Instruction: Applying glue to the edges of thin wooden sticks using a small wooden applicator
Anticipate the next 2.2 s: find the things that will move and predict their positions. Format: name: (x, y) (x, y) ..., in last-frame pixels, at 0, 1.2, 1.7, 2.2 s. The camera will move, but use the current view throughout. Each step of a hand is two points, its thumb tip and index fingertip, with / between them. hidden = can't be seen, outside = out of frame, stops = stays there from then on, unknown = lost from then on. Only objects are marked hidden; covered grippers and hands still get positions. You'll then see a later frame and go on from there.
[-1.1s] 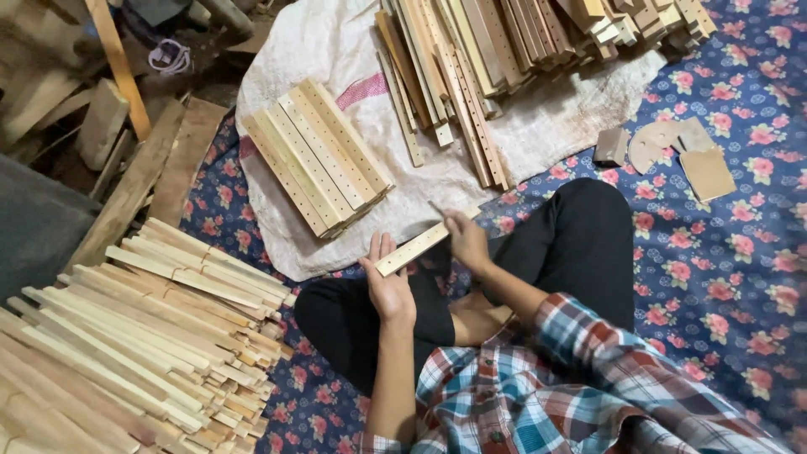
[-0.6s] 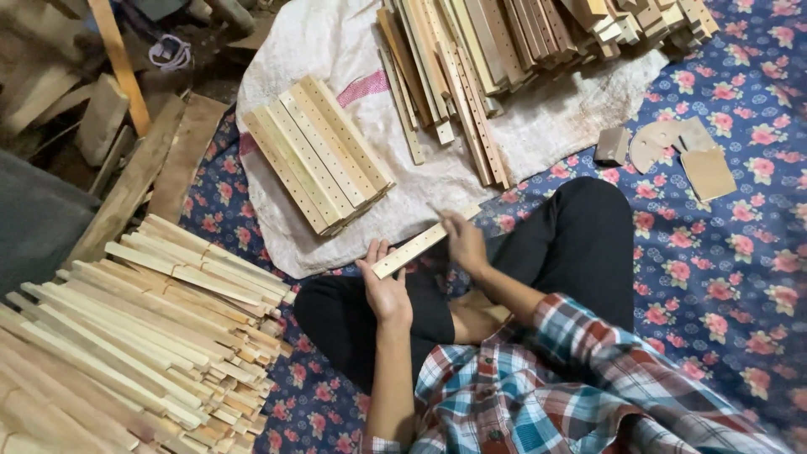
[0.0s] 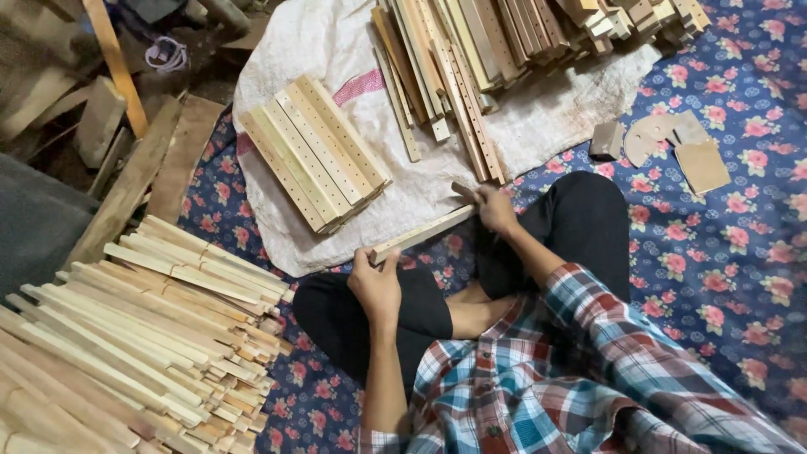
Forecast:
small flat brown applicator: (465, 193) (379, 245) (396, 235) (408, 224)
right hand: (473, 196)/(472, 194) (392, 245)/(383, 241) (403, 237)/(399, 241) (417, 230)/(413, 230)

